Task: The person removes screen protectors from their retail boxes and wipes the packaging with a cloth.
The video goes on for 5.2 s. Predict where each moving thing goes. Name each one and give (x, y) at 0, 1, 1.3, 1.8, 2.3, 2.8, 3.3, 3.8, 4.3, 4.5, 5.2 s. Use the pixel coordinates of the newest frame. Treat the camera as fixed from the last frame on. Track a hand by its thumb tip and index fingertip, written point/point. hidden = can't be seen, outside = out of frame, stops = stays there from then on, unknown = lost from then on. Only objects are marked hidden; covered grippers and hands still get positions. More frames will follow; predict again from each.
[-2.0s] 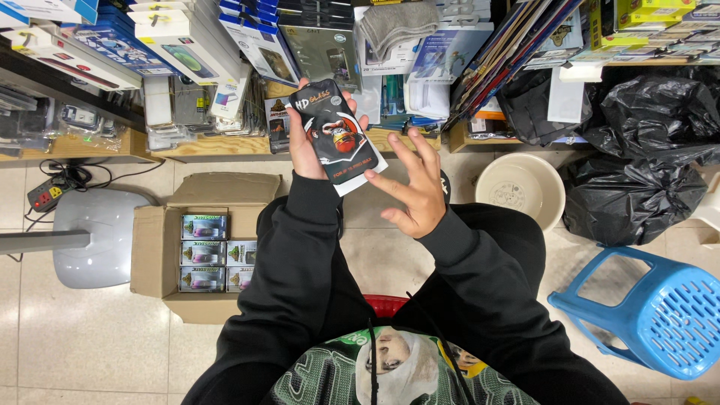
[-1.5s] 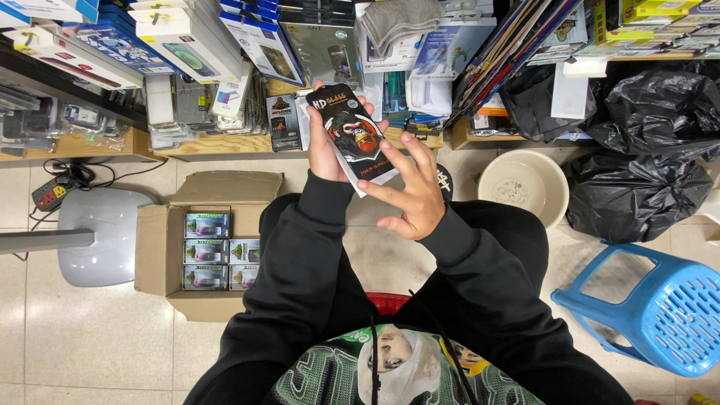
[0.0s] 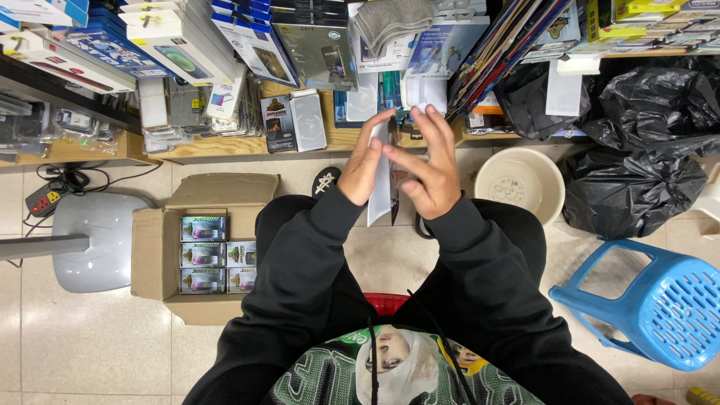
black HD Glass screen protector with gorilla print: (393, 169) (378, 164) (402, 180) (396, 158) (407, 156) (442, 163) (439, 164) (433, 162) (402, 143) (377, 154) (381, 171)
white translucent sleeve: (379, 171) (368, 169) (387, 185) (394, 156) (397, 155) (366, 157) (372, 161) (372, 160) (397, 143) (376, 167) (372, 171)
left hand: (374, 134)/(393, 104) (358, 123)/(366, 102) (401, 157)/(406, 121) (405, 173)/(391, 111) (418, 189)/(396, 115) (369, 141)/(370, 105) (372, 139)/(379, 111) (370, 135)/(382, 114) (405, 155)/(404, 122) (350, 129)/(385, 121) (365, 142)/(399, 138)
right hand: (410, 191)/(381, 150) (395, 201)/(368, 163) (418, 183)/(395, 141) (427, 178)/(413, 126) (415, 175)/(407, 125) (493, 125)/(429, 105) (490, 126)/(430, 107) (481, 122)/(425, 103) (414, 143)/(421, 108) (411, 159)/(412, 114) (391, 195)/(372, 152)

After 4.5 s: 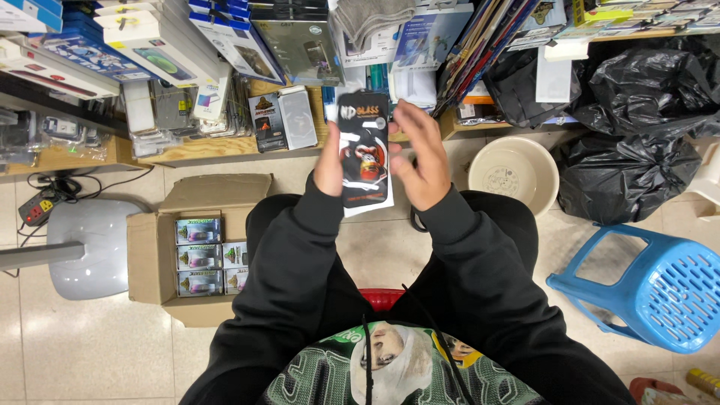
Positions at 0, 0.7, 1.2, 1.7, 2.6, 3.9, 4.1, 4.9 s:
black HD Glass screen protector with gorilla print: (364, 150) (368, 168) (373, 178) (367, 169) (325, 138) (368, 158) (372, 158) (396, 195)
white translucent sleeve: (364, 163) (359, 168) (364, 176) (361, 168) (323, 150) (366, 163) (367, 163) (391, 198)
left hand: (335, 126)/(372, 116) (350, 138)/(385, 133) (357, 141)/(397, 144) (346, 132)/(374, 126) (287, 108)/(345, 104) (341, 130)/(382, 122) (345, 124)/(386, 123) (381, 160)/(419, 162)
right hand: (397, 154)/(396, 108) (379, 191)/(357, 149) (381, 188)/(366, 136) (368, 189)/(353, 140) (369, 208)/(341, 164) (414, 131)/(404, 126) (419, 130)/(415, 134) (446, 156)/(394, 119)

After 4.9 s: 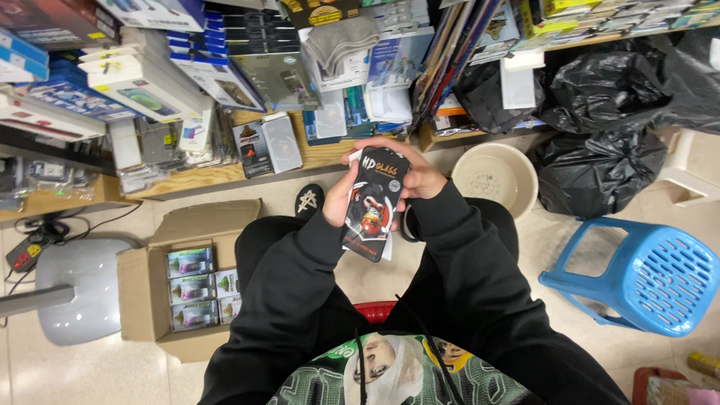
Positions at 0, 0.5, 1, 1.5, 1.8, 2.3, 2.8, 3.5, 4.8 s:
black HD Glass screen protector with gorilla print: (374, 204) (423, 157) (440, 140) (449, 134) (429, 145) (431, 142) (423, 139) (377, 174) (355, 142)
white translucent sleeve: (370, 207) (382, 195) (354, 165) (368, 187) (378, 216) (383, 222) (389, 220) (376, 192) (355, 142)
left hand: (357, 172)/(393, 171) (380, 160)/(388, 166) (348, 152)/(348, 149) (378, 182)/(352, 188) (395, 208)/(366, 202) (398, 212)/(376, 208) (398, 197)/(401, 195) (355, 152)/(370, 154) (348, 147)/(307, 129)
right hand: (415, 163)/(364, 133) (460, 116)/(408, 95) (490, 104)/(442, 72) (501, 97)/(456, 71) (472, 99)/(421, 85) (472, 96)/(422, 82) (466, 101)/(429, 77) (409, 129)/(383, 113) (361, 145)/(391, 135)

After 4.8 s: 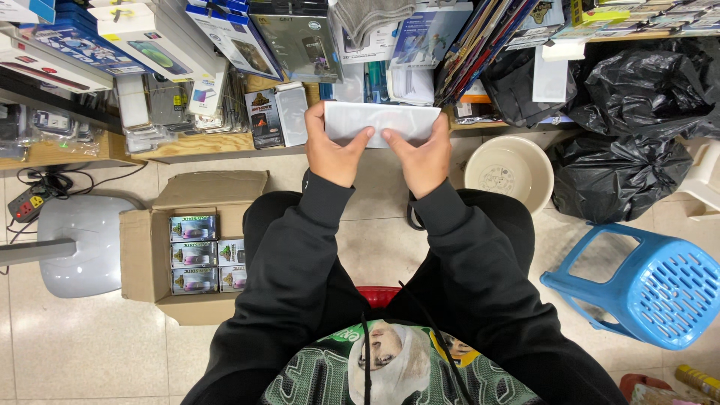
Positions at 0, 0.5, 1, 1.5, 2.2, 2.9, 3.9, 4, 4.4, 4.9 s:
black HD Glass screen protector with gorilla print: (380, 125) (382, 123) (381, 121) (366, 118) (381, 128) (377, 124) (347, 135) (349, 147) (349, 112) (350, 95)
white translucent sleeve: (380, 125) (382, 122) (381, 120) (366, 116) (381, 127) (377, 123) (347, 135) (349, 147) (349, 112) (350, 95)
left hand: (373, 129)/(332, 106) (365, 124)/(338, 114) (350, 120)/(340, 110) (336, 116)/(311, 93) (369, 130)/(344, 110) (353, 125)/(335, 103) (304, 114)/(294, 102) (298, 114)/(287, 96) (407, 161)/(407, 159) (430, 196)/(431, 189)
right hand: (387, 129)/(419, 121) (393, 123)/(425, 121) (407, 116)/(416, 110) (382, 139)/(422, 84) (395, 121)/(414, 115) (401, 119)/(418, 112) (375, 152)/(373, 142) (374, 152)/(374, 144) (365, 137)/(366, 125) (365, 120)/(361, 105)

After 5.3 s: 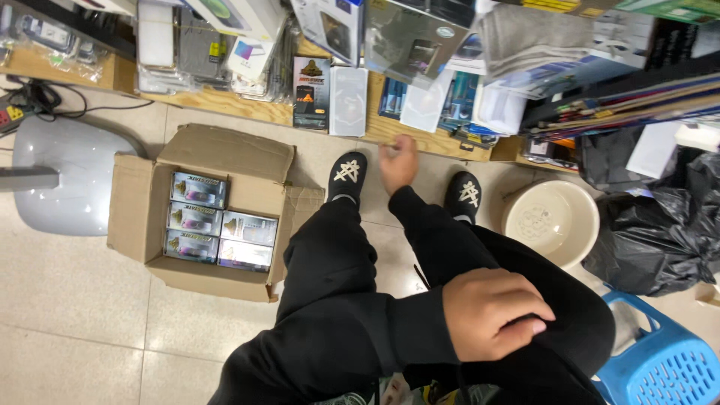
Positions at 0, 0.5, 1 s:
screen protector in a frosted white sleeve: (348, 101) (346, 103) (354, 141)
left hand: (542, 318)/(550, 316) (508, 283)/(514, 283) (500, 243)/(505, 238)
right hand: (384, 142)/(395, 137) (350, 128)/(361, 126) (361, 158)/(364, 160)

